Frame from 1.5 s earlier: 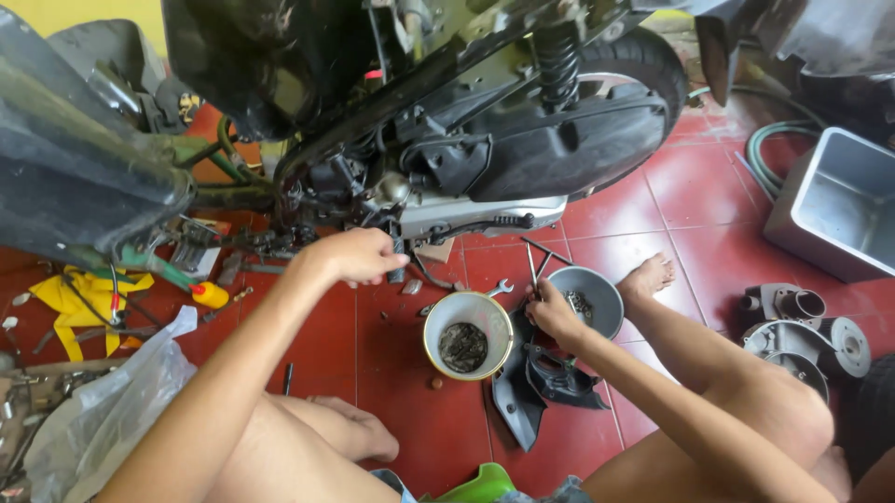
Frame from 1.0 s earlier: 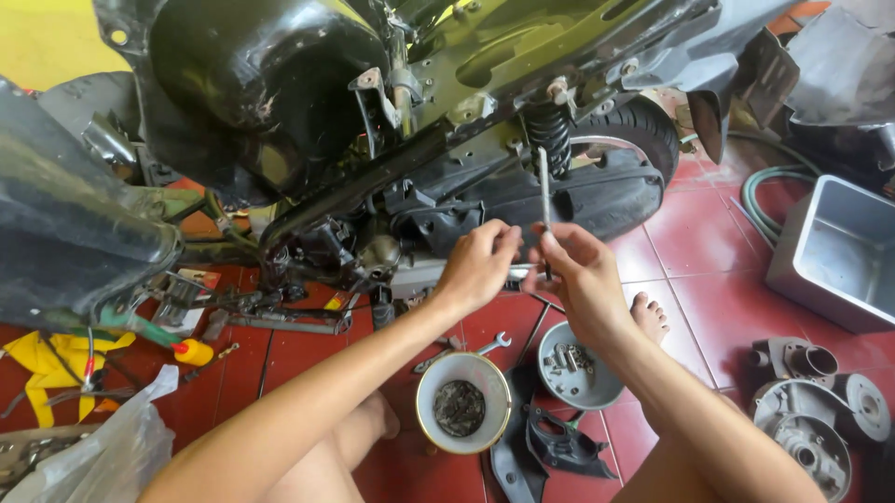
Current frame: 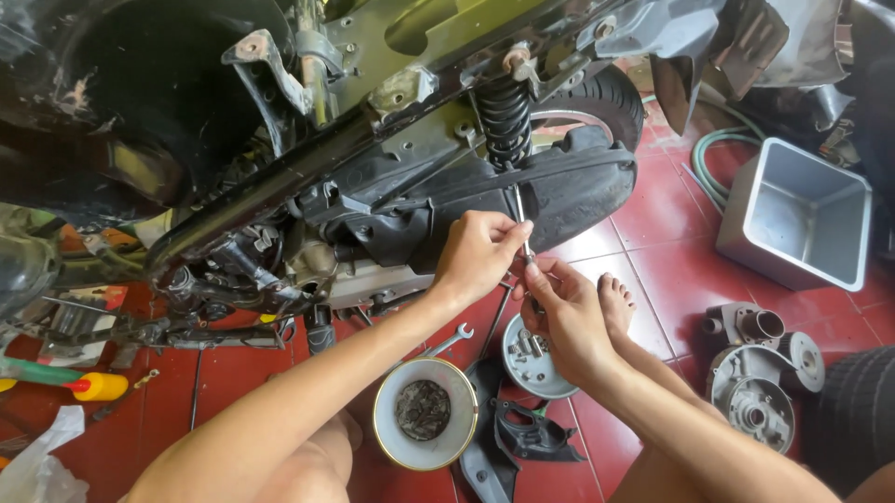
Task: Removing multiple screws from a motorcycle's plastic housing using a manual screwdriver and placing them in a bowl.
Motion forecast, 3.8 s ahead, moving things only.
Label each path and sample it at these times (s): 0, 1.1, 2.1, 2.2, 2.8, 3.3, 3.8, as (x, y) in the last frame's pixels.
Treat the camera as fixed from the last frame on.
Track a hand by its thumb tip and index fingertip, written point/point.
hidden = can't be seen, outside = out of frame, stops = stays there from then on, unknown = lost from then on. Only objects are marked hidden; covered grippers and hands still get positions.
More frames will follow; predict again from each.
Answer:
left hand: (526, 224)/(525, 243) (533, 226)/(526, 242) (526, 220)/(540, 241) (537, 227)/(538, 247) (520, 229)/(542, 247) (541, 242)/(525, 252) (522, 238)/(536, 249)
right hand: (529, 263)/(517, 269) (546, 256)/(522, 270) (527, 269)/(524, 283) (523, 268)/(521, 284) (533, 287)/(517, 287) (525, 286)/(526, 292) (535, 289)/(518, 295)

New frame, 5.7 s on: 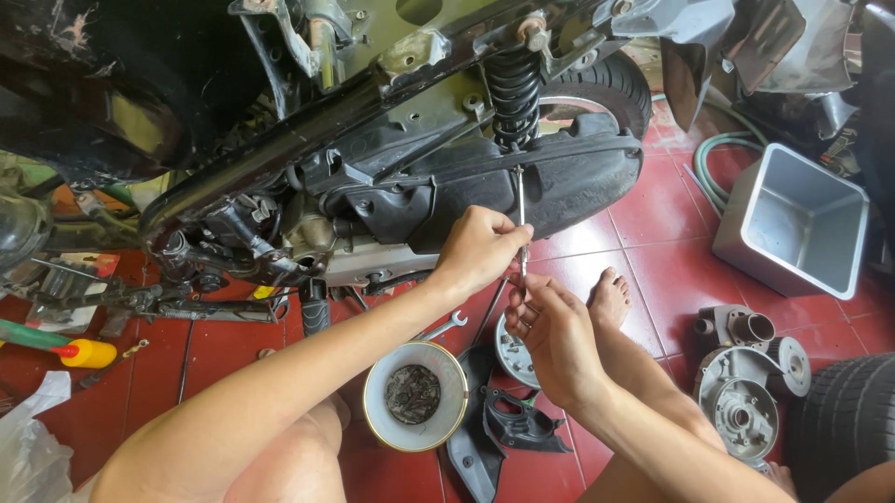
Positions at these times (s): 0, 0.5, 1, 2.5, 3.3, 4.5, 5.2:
metal screwdriver: (523, 235) (521, 234) (521, 236) (525, 253) (472, 320) (657, 214) (662, 203)
left hand: (529, 230)/(526, 246) (501, 191)/(505, 184) (496, 179)/(524, 164) (522, 190)/(535, 184) (432, 367)/(443, 347) (676, 199)/(660, 230) (678, 193)/(658, 224)
right hand: (530, 279)/(516, 279) (528, 282)/(520, 281) (523, 278)/(523, 281) (514, 305)/(508, 303) (449, 366)/(453, 372) (660, 251)/(644, 258) (673, 240)/(654, 256)

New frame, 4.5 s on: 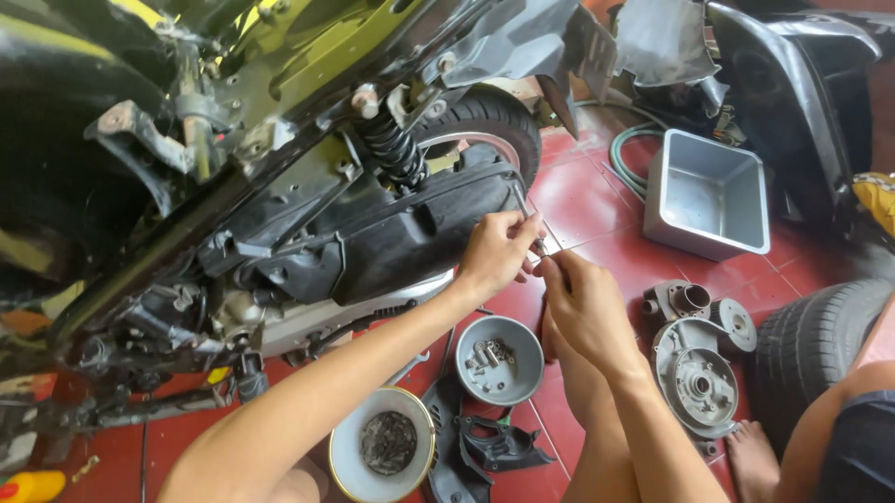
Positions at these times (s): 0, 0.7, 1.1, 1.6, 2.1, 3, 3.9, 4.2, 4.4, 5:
left hand: (543, 215)/(542, 243) (544, 209)/(539, 238) (550, 203)/(541, 223) (542, 201)/(543, 221) (529, 201)/(550, 208) (537, 201)/(540, 217) (544, 198)/(543, 223) (536, 200)/(550, 215) (524, 201)/(552, 210) (545, 203)/(542, 220)
right hand: (541, 263)/(534, 271) (547, 252)/(540, 268) (559, 244)/(539, 258) (559, 252)/(555, 265) (547, 255)/(554, 252) (548, 259)/(550, 258) (554, 256)/(552, 261) (544, 249)/(555, 252) (561, 252)/(555, 277) (551, 258)/(555, 261)

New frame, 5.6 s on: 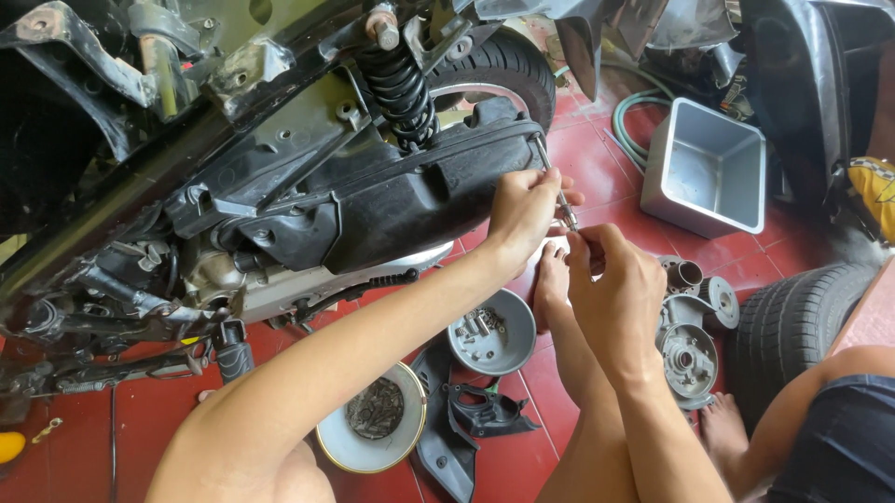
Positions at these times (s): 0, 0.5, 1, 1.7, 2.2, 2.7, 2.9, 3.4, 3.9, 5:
metal screwdriver: (561, 196) (557, 197) (546, 208) (552, 190) (544, 181) (546, 193) (546, 197) (551, 201) (550, 198) (559, 193)
left hand: (555, 171)/(571, 184) (564, 175)/(552, 193) (551, 175)/(548, 191) (551, 161)/(555, 187) (538, 154)/(537, 181) (547, 160)/(552, 179) (545, 160)/(549, 180) (547, 166)/(558, 180) (540, 170)/(558, 176) (552, 168)/(553, 196)
right hand: (579, 235)/(579, 248) (562, 242)/(576, 241) (542, 280)/(586, 241) (500, 459)/(501, 452) unknown

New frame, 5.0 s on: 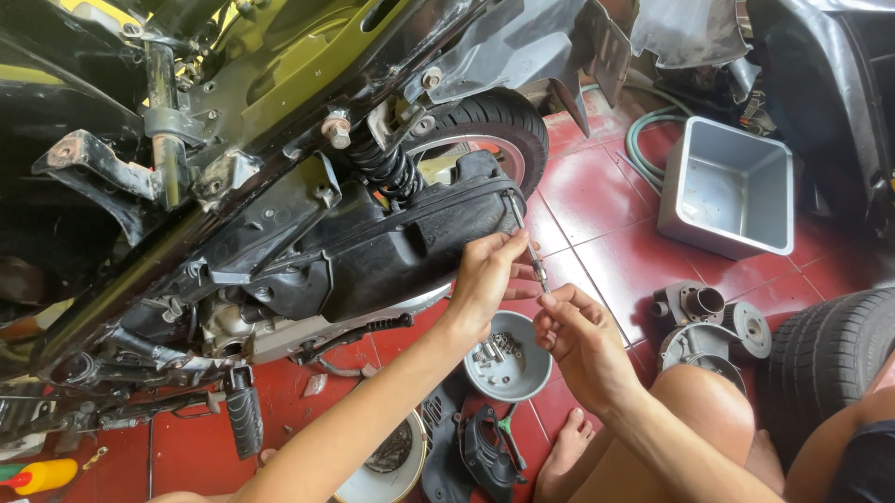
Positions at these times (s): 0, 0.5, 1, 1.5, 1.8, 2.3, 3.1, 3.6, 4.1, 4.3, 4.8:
metal screwdriver: (533, 256) (532, 258) (529, 256) (528, 259) (528, 257) (537, 265) (534, 254) (544, 255) (562, 247) (568, 246) (569, 239)
left hand: (525, 232)/(528, 258) (527, 233)/(539, 248) (539, 239)/(529, 259) (529, 234)/(512, 257) (496, 200)/(516, 193) (512, 204)/(522, 194) (491, 202)/(516, 184) (503, 198)/(519, 200) (509, 186)/(515, 197) (509, 185)/(518, 193) (506, 182)/(518, 190)
right hand: (546, 299)/(546, 311) (555, 291)/(524, 299) (540, 297)/(543, 306) (537, 299)/(532, 306) (536, 297)/(529, 300) (535, 292)/(537, 297) (543, 290)/(542, 291) (555, 281)/(560, 278) (578, 268)/(584, 267) (581, 266)/(591, 265) (587, 259)/(596, 260)

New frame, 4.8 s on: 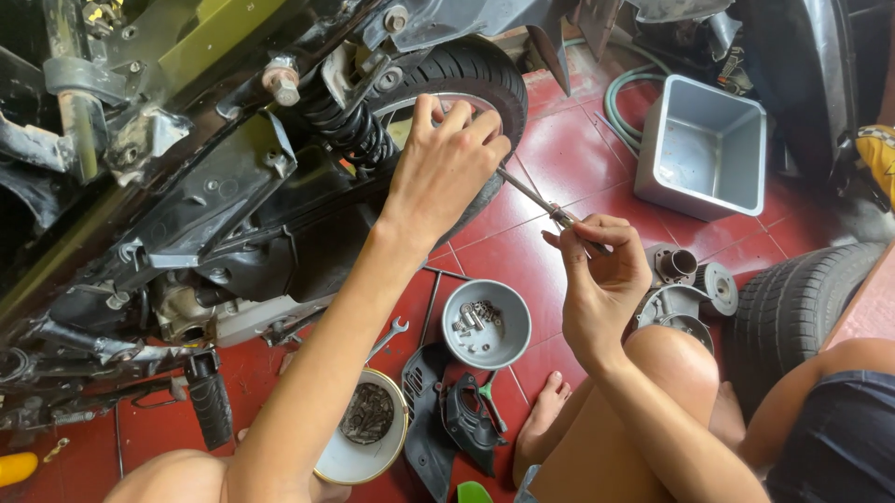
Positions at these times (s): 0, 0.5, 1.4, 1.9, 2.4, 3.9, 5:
metal screwdriver: (551, 208) (555, 200) (553, 201) (557, 201) (566, 199) (581, 221) (580, 219)
left hand: (482, 145)/(495, 154) (463, 148)/(489, 164) (477, 153)/(491, 162) (470, 165)/(493, 168) (468, 172)/(492, 168) (488, 151)/(498, 174) (489, 150)/(498, 164)
right hand: (570, 230)/(580, 231) (579, 221)/(594, 226) (577, 220)/(586, 223) (577, 214)/(586, 219) (592, 210)/(602, 214) (615, 214)/(624, 227) (613, 210)/(614, 212)

